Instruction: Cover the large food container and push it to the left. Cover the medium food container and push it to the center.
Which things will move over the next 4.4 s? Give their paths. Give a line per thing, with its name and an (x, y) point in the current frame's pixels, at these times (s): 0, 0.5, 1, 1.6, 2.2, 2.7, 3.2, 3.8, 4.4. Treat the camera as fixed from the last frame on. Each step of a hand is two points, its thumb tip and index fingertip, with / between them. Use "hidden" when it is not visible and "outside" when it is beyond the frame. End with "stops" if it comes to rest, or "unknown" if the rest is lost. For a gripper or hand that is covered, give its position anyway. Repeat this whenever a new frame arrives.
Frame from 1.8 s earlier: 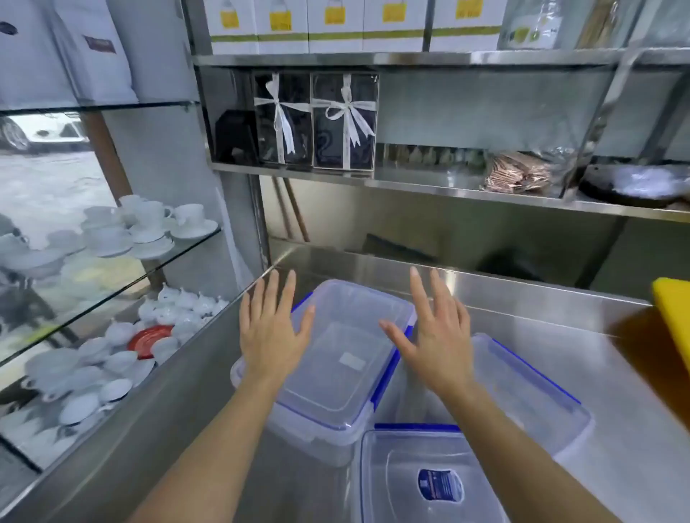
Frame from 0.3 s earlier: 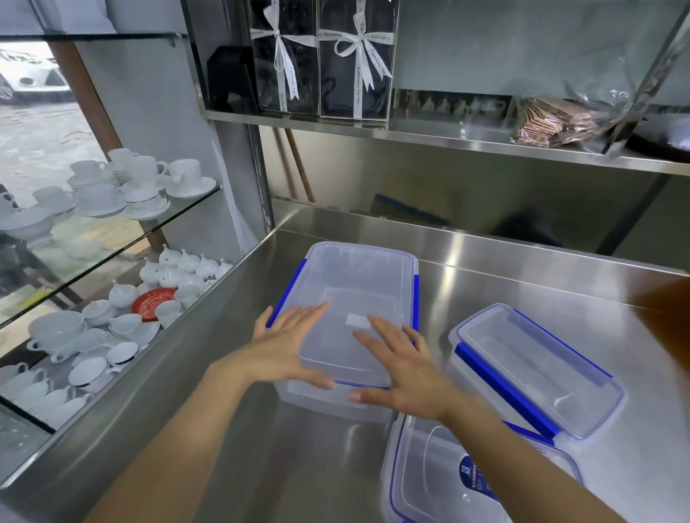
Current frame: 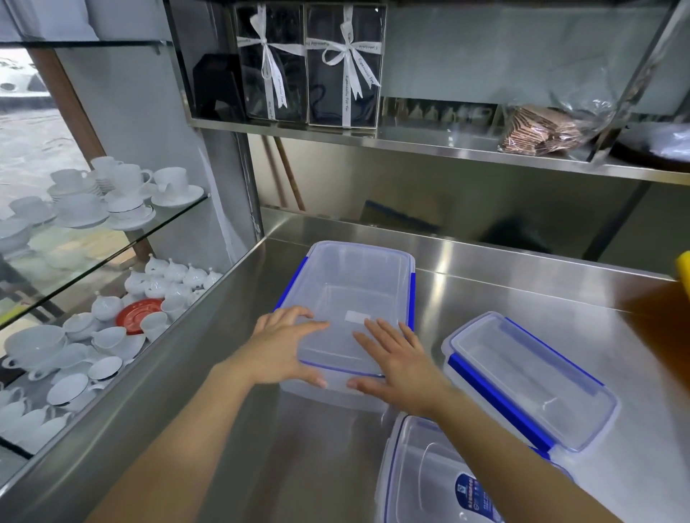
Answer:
large clear food container with blue clips: (345, 315) (360, 280) (352, 280) stops
narrow clear food container with blue clips: (528, 386) (528, 386) (528, 386) (512, 374) (505, 364) (495, 333) (493, 295) stops
left hand: (330, 381)/(331, 317) (345, 320)/(341, 285) (367, 313)/(358, 287) (512, 368)/(483, 354) (497, 429)/(466, 329) (488, 375)/(475, 349) (464, 336)/(468, 290) (481, 368)/(457, 335) (432, 489)/(405, 425)
right hand: (351, 377)/(353, 326) (365, 324)/(373, 290) (406, 310)/(412, 284) (519, 363)/(530, 336) (544, 439)/(541, 346) (521, 390)/(528, 336) (504, 328)/(518, 304) (505, 354)/(513, 338) (477, 457)/(474, 437)

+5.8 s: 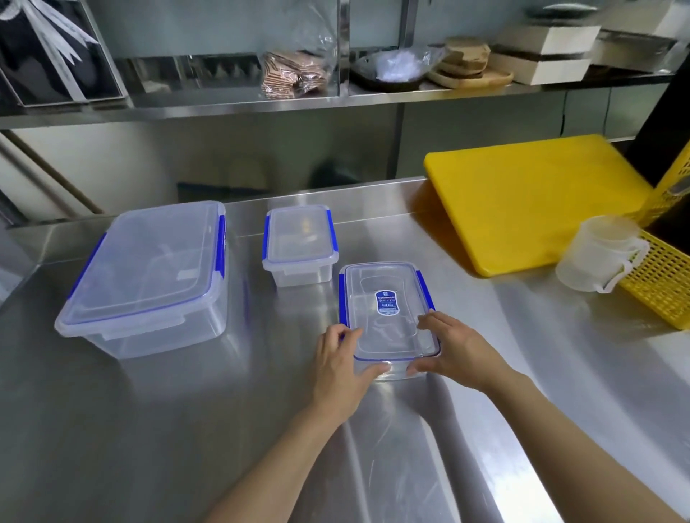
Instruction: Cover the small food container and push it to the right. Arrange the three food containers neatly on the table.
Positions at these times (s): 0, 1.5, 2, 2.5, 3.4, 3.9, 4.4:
large clear food container with blue clips: (151, 276) (151, 276) (151, 276) (163, 272) (110, 288) (81, 304) (81, 304)
clear food container with blue label: (386, 316) (390, 226) stops
left hand: (386, 363)/(361, 326) (339, 240)/(325, 218) (115, 274)/(65, 262) (110, 298)/(76, 294) (32, 307)/(4, 301) (243, 234)/(217, 225) (279, 249)/(259, 242)
right hand: (406, 366)/(411, 321) (357, 229)/(368, 205) (186, 266)/(221, 235) (156, 290)/(201, 258) (120, 285)/(143, 273) (295, 231)/(321, 216) (299, 248)/(316, 238)

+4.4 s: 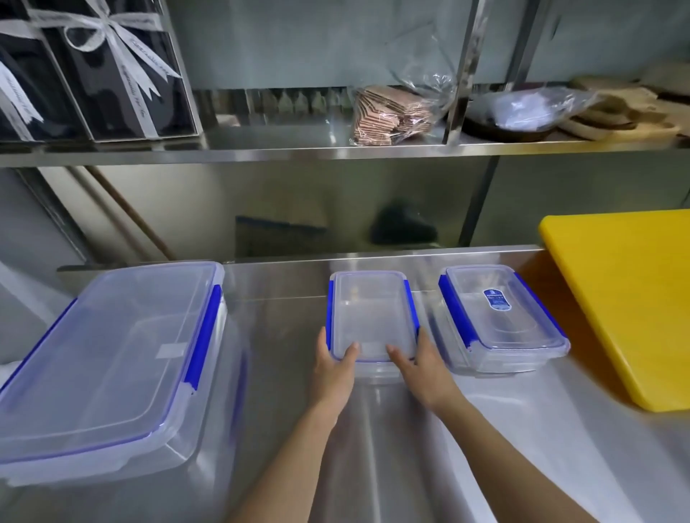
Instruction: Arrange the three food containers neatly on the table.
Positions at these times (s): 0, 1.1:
narrow clear food container with blue clips: (371, 320) (338, 325)
left hand: (357, 341)/(329, 322) (466, 326)/(430, 295)
right hand: (385, 344)/(404, 327) (503, 309)/(533, 297)

